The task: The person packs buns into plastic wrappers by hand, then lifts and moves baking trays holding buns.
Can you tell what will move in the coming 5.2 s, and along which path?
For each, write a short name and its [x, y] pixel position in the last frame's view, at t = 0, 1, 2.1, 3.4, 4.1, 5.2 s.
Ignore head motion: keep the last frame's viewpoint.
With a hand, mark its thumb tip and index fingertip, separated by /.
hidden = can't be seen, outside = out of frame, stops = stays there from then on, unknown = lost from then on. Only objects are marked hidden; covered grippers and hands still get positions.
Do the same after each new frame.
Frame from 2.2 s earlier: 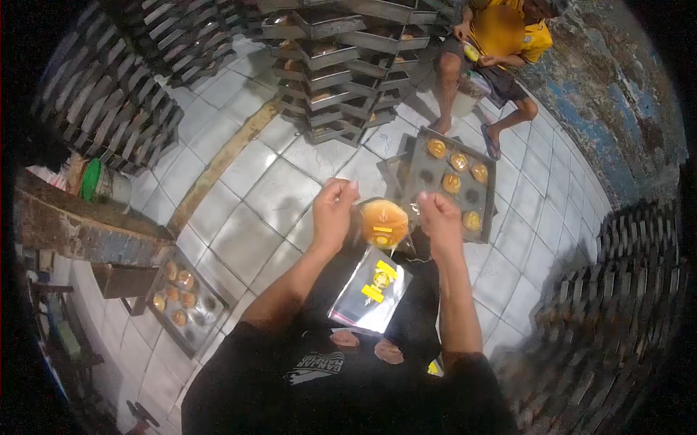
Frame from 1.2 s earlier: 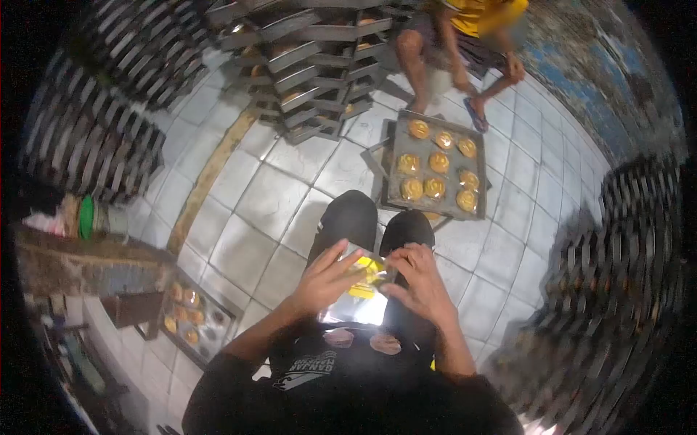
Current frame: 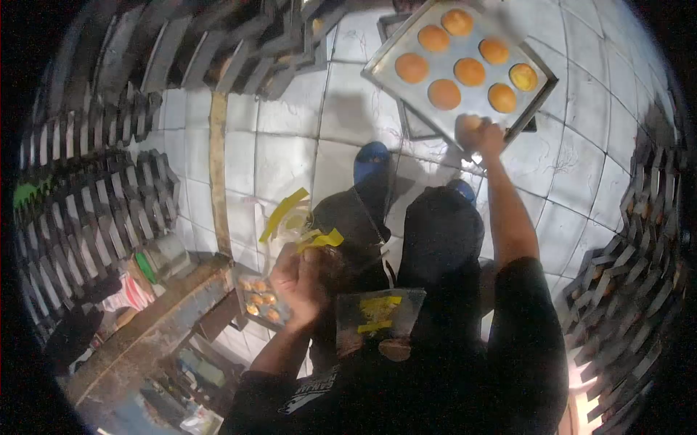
round golden bun: [469, 128] [340, 293] [338, 287] [473, 153] [481, 137] [481, 137]
clear wrapper with yellow print: [303, 226] [357, 172] [362, 234] [474, 146] [481, 137] [481, 137]
clear wrapper with yellow print: hidden hidden hidden hidden [391, 272] [321, 211]
left hand: [305, 246]/[315, 242] [284, 308]/[319, 300] [269, 333]/[300, 346] [330, 319]/[310, 290] [334, 343]/[339, 345] [291, 259]/[310, 246]
right hand: [472, 126]/[481, 126] [342, 389]/[317, 389] [309, 404]/[302, 409] [457, 266]/[483, 232] [506, 251]/[502, 231] [441, 102]/[448, 90]

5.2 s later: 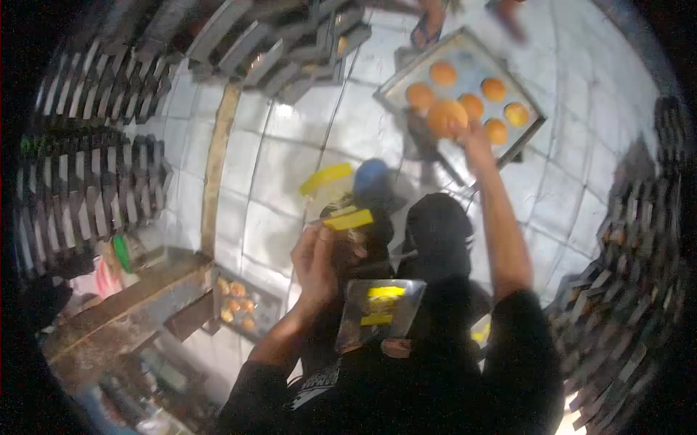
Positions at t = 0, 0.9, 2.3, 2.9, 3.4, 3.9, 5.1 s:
round golden bun: [446, 117] [361, 214] [399, 221] [414, 175] [445, 131] stops
round golden bun: [419, 96] [419, 96] [419, 96] [419, 96] [419, 96] [419, 96] [451, 104]
clear wrapper with yellow print: [338, 203] [368, 158] [403, 202] [416, 171] [445, 131] stops
clear wrapper with yellow print: hidden hidden hidden hidden [367, 342] [319, 220] [328, 184]
left hand: [327, 228]/[342, 221] [320, 315]/[349, 285] [291, 275]/[309, 276] [323, 267]/[333, 259] [355, 335]/[362, 329] [316, 256]/[333, 265] [311, 207]/[331, 207]
right hand: [453, 123]/[458, 115] [354, 341]/[333, 330] [344, 314]/[367, 296] [422, 268]/[415, 264] [416, 339]/[426, 314] [485, 239]/[487, 231] [460, 109]/[460, 95]

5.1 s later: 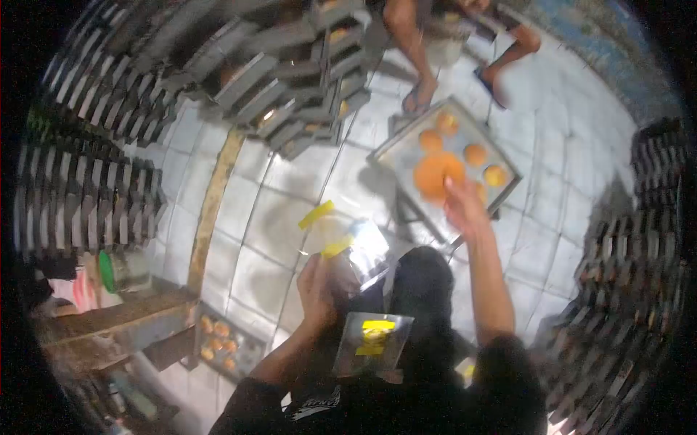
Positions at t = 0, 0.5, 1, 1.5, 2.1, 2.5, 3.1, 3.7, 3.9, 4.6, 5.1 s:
round golden bun: [438, 175] [401, 286] [359, 253] [349, 219] [382, 254] [379, 220] [382, 261] [421, 201] [398, 165] stops
round golden bun: [472, 218] [472, 218] [472, 218] [472, 218] [472, 218] [472, 218] [472, 218] [472, 218] [472, 218] [472, 218] [475, 190]
clear wrapper with yellow print: [338, 239] [392, 202] [362, 204] [360, 194] [390, 235] [386, 208] [384, 252] [421, 200] [398, 165] stops
clear wrapper with yellow print: hidden hidden hidden hidden hidden hidden hidden hidden hidden [340, 282] [324, 267]
left hand: [325, 256]/[339, 258] [342, 319]/[369, 309] [326, 323]/[328, 294] [269, 286]/[315, 267] [315, 312]/[327, 303] [291, 337]/[301, 333] [298, 308]/[312, 310] [334, 312]/[335, 290] [349, 349]/[344, 327] [349, 322]/[357, 316] [334, 277]/[333, 273]
right hand: [444, 181]/[445, 167] [392, 359]/[385, 359] [353, 354]/[338, 341] outside [361, 327]/[368, 319] [384, 331]/[386, 343] [374, 313]/[375, 324] [413, 302]/[412, 295] [411, 293]/[423, 271] [473, 287]/[473, 284] [476, 191]/[481, 192]

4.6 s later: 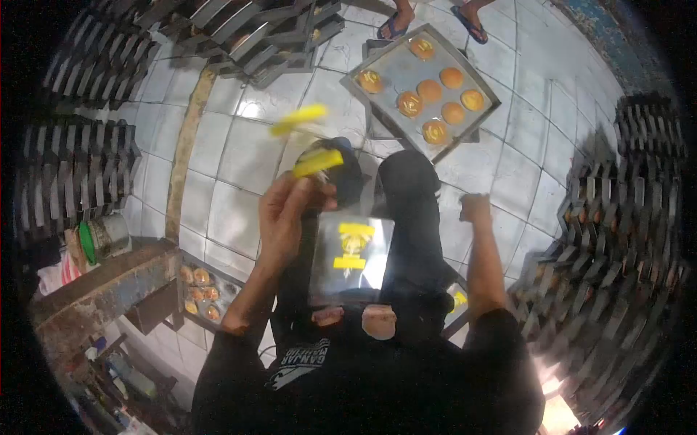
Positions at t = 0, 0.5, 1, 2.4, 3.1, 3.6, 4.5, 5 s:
round golden bun: [453, 113] [453, 113] [444, 101] [351, 150] [302, 132] [358, 177] [446, 119] [455, 121]
clear wrapper with yellow print: [309, 149] [237, 221] [281, 170] [360, 122] [312, 119] [366, 171] [446, 118] [455, 121]
left hand: [320, 195]/[330, 193] [304, 159]/[303, 158] [313, 136]/[323, 137] [306, 209]/[326, 184] [236, 169]/[270, 148] [277, 193]/[302, 190] [332, 206]/[322, 174] [349, 276]/[356, 263]
right hand: [456, 196]/[455, 195] [454, 111]/[459, 114] [448, 101]/[453, 100] [336, 244]/[314, 215] [319, 351]/[328, 343] [331, 205]/[336, 199] [448, 166]/[467, 146] [401, 280]/[402, 272]

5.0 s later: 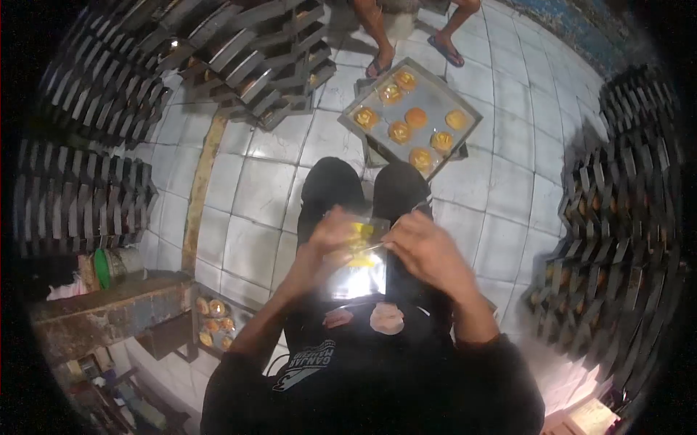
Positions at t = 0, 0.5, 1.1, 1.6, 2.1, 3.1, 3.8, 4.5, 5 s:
round golden bun: [416, 117] [416, 117] [413, 120] [417, 109] [368, 178] [311, 151] [363, 183] [413, 119] [413, 119]
clear wrapper with yellow print: [359, 241] [302, 208] [271, 233] [301, 192] [366, 144] [318, 147] [365, 179] [413, 119] [413, 119]
left hand: [349, 255]/[354, 243] [329, 159]/[335, 167] [303, 174]/[305, 176] [313, 145]/[326, 148] [329, 157]/[354, 156] [258, 161]/[288, 143] [294, 166]/[302, 174] [337, 212]/[333, 182] [351, 254]/[358, 248]
right hand: [392, 249]/[391, 240] [448, 185]/[448, 177] [411, 115]/[419, 115] [426, 99]/[421, 93] [364, 207]/[355, 184] [327, 343]/[333, 331] [347, 151]/[357, 162] [412, 161]/[422, 153] [415, 228]/[412, 225]

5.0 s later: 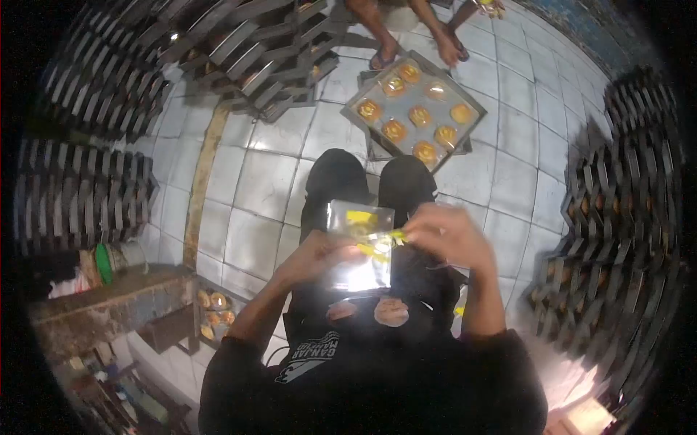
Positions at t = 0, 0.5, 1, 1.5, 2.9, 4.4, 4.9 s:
round golden bun: hidden hidden hidden hidden [462, 127] [286, 152] [292, 182]
clear wrapper with yellow print: [376, 241] [344, 149] [339, 153] [331, 151] [337, 138] [286, 152] [292, 182]
square metal baking tray: [415, 114] [415, 114] [415, 114] [418, 110] [401, 109] stops
left hand: [354, 251]/[361, 245] [337, 168]/[342, 177] [328, 167]/[337, 172] [327, 158]/[331, 167] [327, 150]/[335, 160] [261, 150]/[289, 131] [264, 173]/[290, 161]
right hand: [419, 227]/[417, 223] [431, 230]/[427, 230] [429, 222]/[429, 221] [434, 163]/[444, 162] [465, 136]/[459, 126] [308, 290]/[317, 282] [320, 232]/[323, 215]

